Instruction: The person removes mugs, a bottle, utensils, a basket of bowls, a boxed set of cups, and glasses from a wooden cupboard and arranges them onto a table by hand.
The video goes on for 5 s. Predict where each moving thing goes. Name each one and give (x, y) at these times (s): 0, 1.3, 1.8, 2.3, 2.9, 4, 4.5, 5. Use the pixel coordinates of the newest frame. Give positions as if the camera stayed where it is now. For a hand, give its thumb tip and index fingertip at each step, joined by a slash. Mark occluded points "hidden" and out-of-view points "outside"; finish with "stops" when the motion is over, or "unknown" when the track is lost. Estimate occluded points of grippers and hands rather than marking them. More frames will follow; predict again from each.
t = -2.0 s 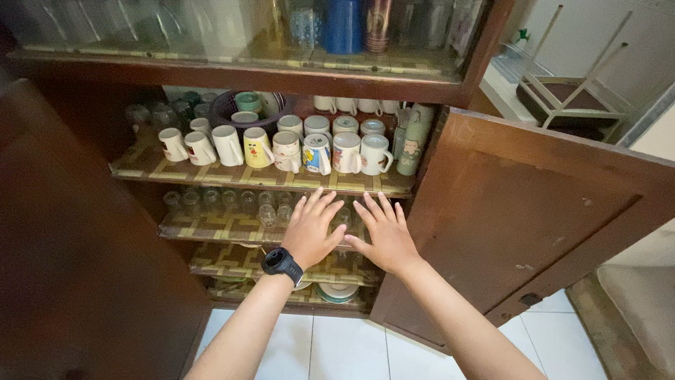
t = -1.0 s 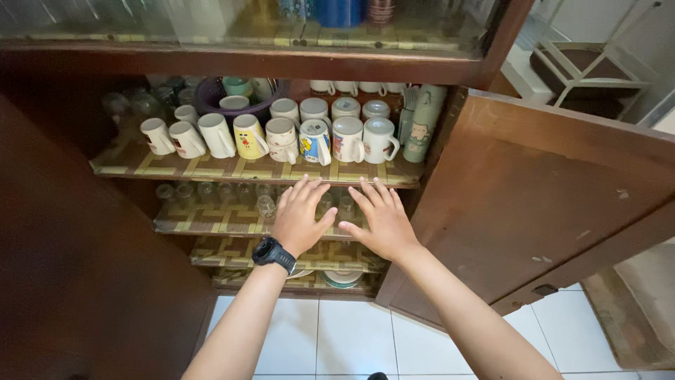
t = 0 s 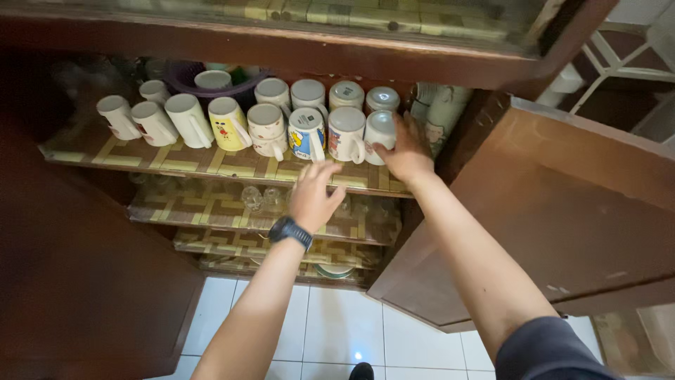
pale blue-white mug with picture: (380, 136) (352, 205) (380, 213) (413, 211) (375, 196) (357, 204) (359, 206) (373, 216)
white mug with red and blue picture: (347, 134) (347, 134) (334, 140) (345, 179) (338, 253) (314, 251) (315, 252) (327, 268)
blue and yellow cartoon mug: (307, 133) (307, 133) (307, 133) (307, 133) (307, 133) (307, 133) (261, 123) (264, 128)
white mug with red lettering: (268, 130) (268, 130) (268, 130) (268, 130) (268, 130) (268, 130) (217, 122) (214, 130)
left hand: (344, 184)/(339, 166) (371, 211)/(347, 180) (361, 157)/(347, 154) (335, 172)/(328, 178) (367, 207)/(357, 206) (283, 152)/(253, 137) (275, 149)/(267, 144) (263, 139)/(259, 145)
right hand: (375, 146)/(397, 110) (386, 208)/(374, 215) (408, 215)/(407, 234) (438, 222)/(423, 236) (351, 231)/(358, 215) (344, 217)/(343, 225) (347, 220)/(345, 229) (362, 235)/(361, 240)

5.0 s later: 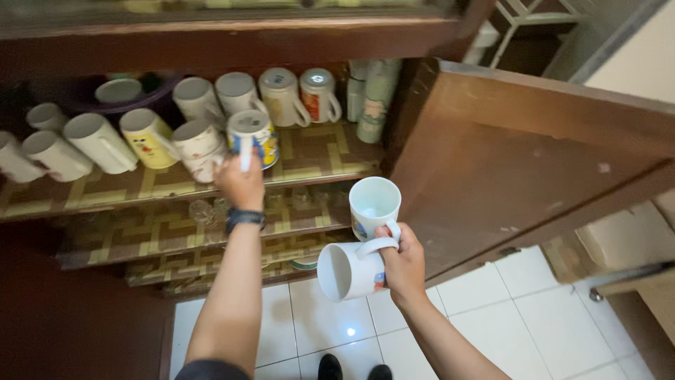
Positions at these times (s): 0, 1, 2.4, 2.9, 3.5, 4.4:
pale blue-white mug with picture: (374, 208) outside outside outside outside outside
white mug with red and blue picture: (351, 270) outside outside outside outside outside
blue and yellow cartoon mug: (253, 138) outside outside outside outside outside
white mug with red lettering: (201, 150) outside outside outside outside outside
left hand: (252, 150)/(248, 156) (617, 329)/(604, 347) outside outside outside outside
right hand: (379, 231)/(377, 236) outside outside outside outside outside

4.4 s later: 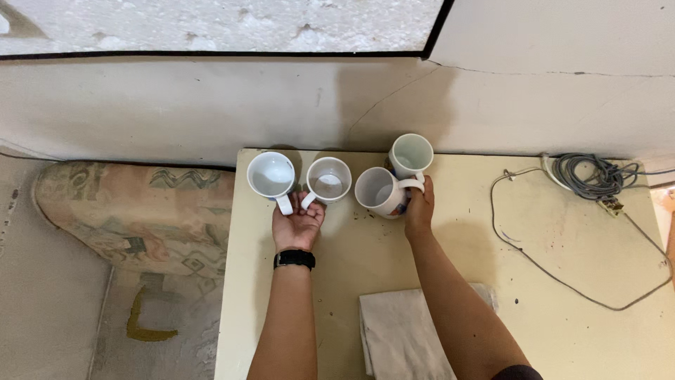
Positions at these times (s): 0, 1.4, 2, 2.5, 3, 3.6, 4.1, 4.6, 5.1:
left hand: (282, 197)/(291, 199) (359, 212)/(352, 195) (319, 273)/(316, 257) outside outside unknown
right hand: (414, 181)/(410, 183) (377, 220)/(381, 218) (370, 241)/(365, 214) outside outside unknown

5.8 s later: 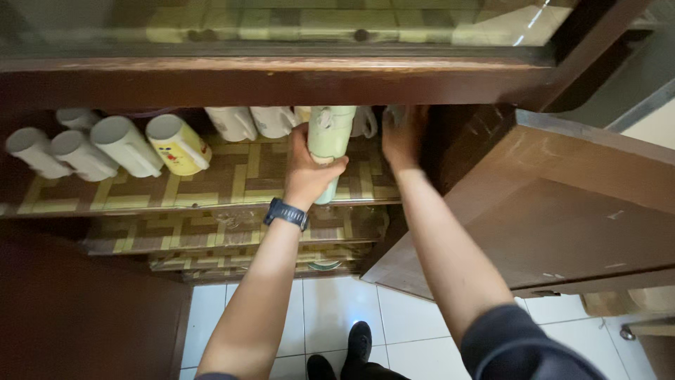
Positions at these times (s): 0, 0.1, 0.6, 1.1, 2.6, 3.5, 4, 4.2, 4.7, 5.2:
mint green bottle: (329, 148) (319, 155) (311, 179) (289, 213) outside outside outside outside outside outside
glass jar of spoons: (394, 119) (396, 117) (401, 109) (336, 162) outside outside outside outside outside outside
left hand: (344, 161)/(310, 129) (337, 168)/(304, 135) (331, 193)/(302, 161) (306, 220)/(283, 185) outside outside outside outside outside outside
right hand: (388, 112)/(408, 89) (384, 100)/(400, 78) (394, 108)/(400, 104) (343, 165)/(348, 158) outside outside outside outside outside outside

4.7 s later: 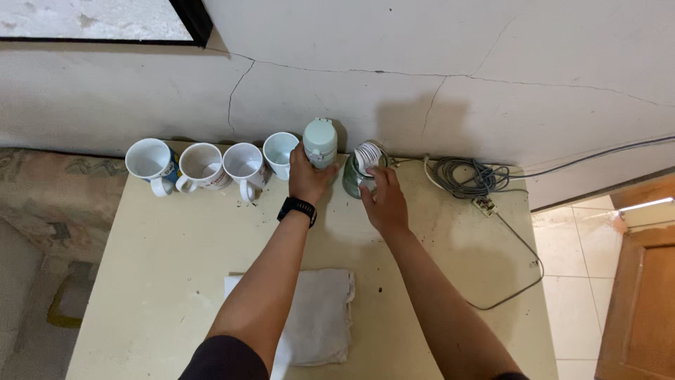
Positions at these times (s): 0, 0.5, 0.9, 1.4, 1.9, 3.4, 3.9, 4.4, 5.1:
mint green bottle: (321, 146) (335, 153) (335, 153) hidden hidden hidden hidden hidden hidden
glass jar of spoons: (364, 171) (377, 160) (377, 160) hidden hidden hidden hidden hidden hidden
left hand: (337, 167)/(307, 141) (317, 184)/(283, 162) (181, 366)/(167, 360) outside outside unknown
right hand: (362, 188)/(369, 172) (337, 205)/(342, 181) (180, 344)/(170, 311) outside unknown

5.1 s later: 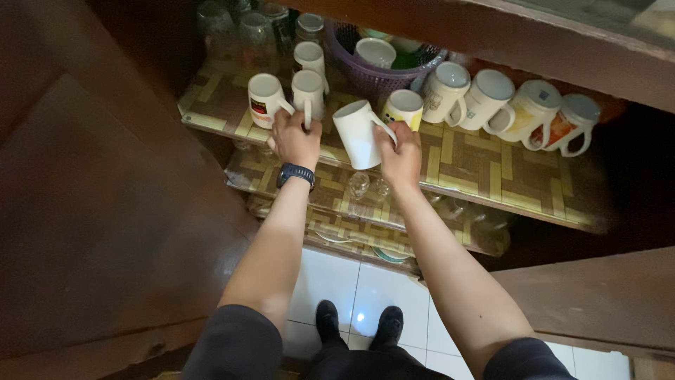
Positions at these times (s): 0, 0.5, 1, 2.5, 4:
yellow cartoon mug: (402, 111) (407, 118) (458, 158) outside outside
tall plain white mug: (360, 134) (370, 149) (430, 186) outside outside
small white mug with dark logo: (267, 100) (265, 103) (348, 145) outside outside
small white mug with dark logo: (308, 95) (305, 98) (324, 157) outside outside
left hand: (316, 123)/(307, 114) (310, 116)/(299, 111) (339, 161)/(344, 148) outside outside
right hand: (378, 130)/(384, 133) (387, 134)/(394, 144) (478, 176)/(473, 187) outside unknown

